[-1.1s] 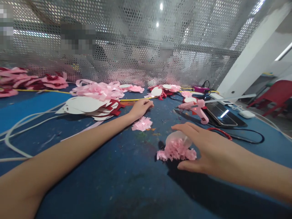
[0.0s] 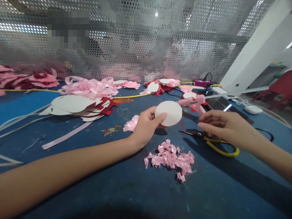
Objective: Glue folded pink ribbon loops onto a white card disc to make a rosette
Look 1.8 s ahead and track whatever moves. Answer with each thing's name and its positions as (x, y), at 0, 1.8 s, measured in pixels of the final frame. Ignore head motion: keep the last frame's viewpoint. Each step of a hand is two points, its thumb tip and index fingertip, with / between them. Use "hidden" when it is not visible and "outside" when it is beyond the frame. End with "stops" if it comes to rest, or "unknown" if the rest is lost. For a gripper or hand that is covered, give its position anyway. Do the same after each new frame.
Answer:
pink hot glue gun: (194, 102) (209, 113)
left hand: (170, 114)/(169, 111) (162, 110)/(163, 107)
right hand: (196, 126)/(197, 123) (196, 118)/(193, 113)

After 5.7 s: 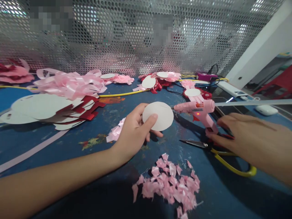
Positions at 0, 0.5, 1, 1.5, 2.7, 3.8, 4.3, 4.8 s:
white card disc: (158, 116) (162, 120) (173, 143) (175, 145) (166, 126) (170, 132) (174, 139) (176, 144)
folded pink ribbon loop: hidden (191, 170) (191, 135) (188, 137) (176, 115) (182, 122) (187, 130) (190, 134)
folded pink ribbon loop: hidden hidden hidden hidden (196, 158) (193, 136) (192, 137) (192, 140)
left hand: (160, 112)/(158, 112) (167, 123)/(163, 119) (179, 148)/(178, 144) (180, 149)/(178, 149) (170, 126)/(170, 124) (175, 134)/(176, 125) (179, 143)/(181, 134) (181, 148)/(181, 145)
right hand: (208, 132)/(221, 137) (192, 161)/(192, 168) (202, 134)/(197, 138) (195, 138)/(191, 139) (197, 161)/(197, 163) (197, 136)/(197, 136) (200, 134)/(195, 137) (197, 135)/(197, 138)

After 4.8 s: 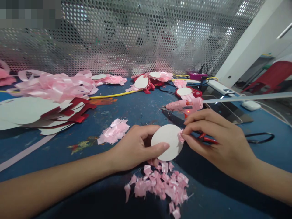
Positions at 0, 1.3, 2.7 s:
white card disc: (167, 142) (163, 126) (164, 138)
folded pink ribbon loop: (180, 132) (172, 114) (174, 127)
folded pink ribbon loop: (181, 138) (175, 118) (176, 130)
left hand: (171, 146)/(172, 144) (165, 130)/(165, 125) (167, 143)/(170, 131)
right hand: (186, 132)/(186, 136) (202, 124)/(211, 139) (185, 135)/(184, 137)

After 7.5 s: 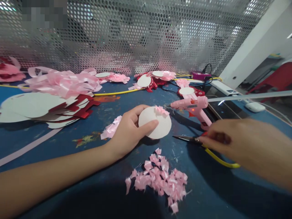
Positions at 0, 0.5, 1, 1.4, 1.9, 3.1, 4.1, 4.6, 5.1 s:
white card disc: (155, 122) (158, 128) (161, 134) (162, 134) (159, 129) (162, 137) (160, 130) (161, 132) (157, 125)
folded pink ribbon loop: hidden (176, 174) (179, 132) (178, 132) (174, 123) hidden hidden hidden hidden
folded pink ribbon loop: hidden hidden hidden hidden hidden (178, 135) (175, 129) (176, 130) hidden
folded pink ribbon loop: hidden hidden hidden hidden hidden hidden (179, 140) (177, 136) (171, 124)
left hand: (160, 122)/(157, 115) (164, 129)/(162, 123) (167, 133)/(164, 129) (168, 134)/(166, 129) (166, 131)/(162, 126) (170, 137)/(167, 135) (167, 129)/(162, 128) (169, 132)/(165, 130) (163, 125)/(159, 119)
right hand: (198, 140)/(212, 145) (177, 172)/(181, 179) (185, 136)/(178, 136) (183, 132)/(183, 137) (182, 154)/(186, 158) (181, 136)/(188, 137) (179, 140)/(181, 144) (179, 137)/(181, 138) (178, 164)/(179, 161)

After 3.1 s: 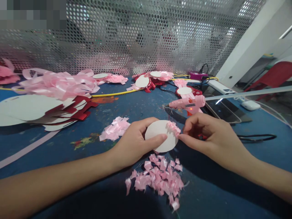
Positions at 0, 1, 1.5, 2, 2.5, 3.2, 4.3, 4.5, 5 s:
white card disc: (162, 136) (159, 130) (160, 132) (156, 125) (157, 125) (149, 120) stops
pink hot glue gun: (190, 104) (190, 104) (190, 104) (190, 104) (190, 104) hidden (201, 129) (200, 129) (196, 123)
folded pink ribbon loop: (177, 134) (174, 129) (175, 130) hidden hidden hidden hidden hidden hidden
folded pink ribbon loop: hidden (178, 139) (175, 135) (170, 124) hidden hidden hidden hidden hidden
left hand: (169, 137)/(166, 135) (166, 128)/(161, 128) (168, 131)/(164, 129) (162, 125)/(158, 119) (160, 124)/(156, 121) (151, 116)/(148, 111) stops
right hand: (179, 136)/(187, 136) (177, 139)/(180, 143) (178, 136)/(180, 137) (178, 163)/(178, 160) (198, 123)/(210, 118) unknown

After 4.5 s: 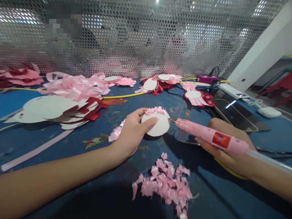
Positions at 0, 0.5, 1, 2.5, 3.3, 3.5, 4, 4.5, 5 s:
white card disc: (156, 122) (155, 121) (160, 126) (159, 127) (158, 126) (159, 127) (160, 128) (162, 131) (159, 125)
pink hot glue gun: (212, 136) (207, 130) (202, 115) (200, 112) stops
folded pink ribbon loop: hidden hidden hidden (177, 135) (171, 123) (172, 124) (174, 127) hidden hidden
folded pink ribbon loop: hidden hidden hidden (180, 169) (180, 169) (180, 168) (183, 139) (177, 135) (173, 122)
left hand: (160, 118)/(157, 114) (160, 117)/(156, 113) (165, 123)/(161, 119) (165, 124)/(163, 121) (164, 123)/(161, 121) (164, 123)/(161, 121) (166, 125)/(163, 122) (168, 128)/(165, 123) (164, 123)/(158, 117)
right hand: (202, 138)/(214, 145) (200, 134)/(211, 139) (199, 126)/(215, 133) (180, 139)/(178, 141) (185, 161)/(187, 163) (189, 169)/(188, 172) (187, 140)/(188, 146) (182, 137)/(181, 141) (192, 144)/(214, 151)

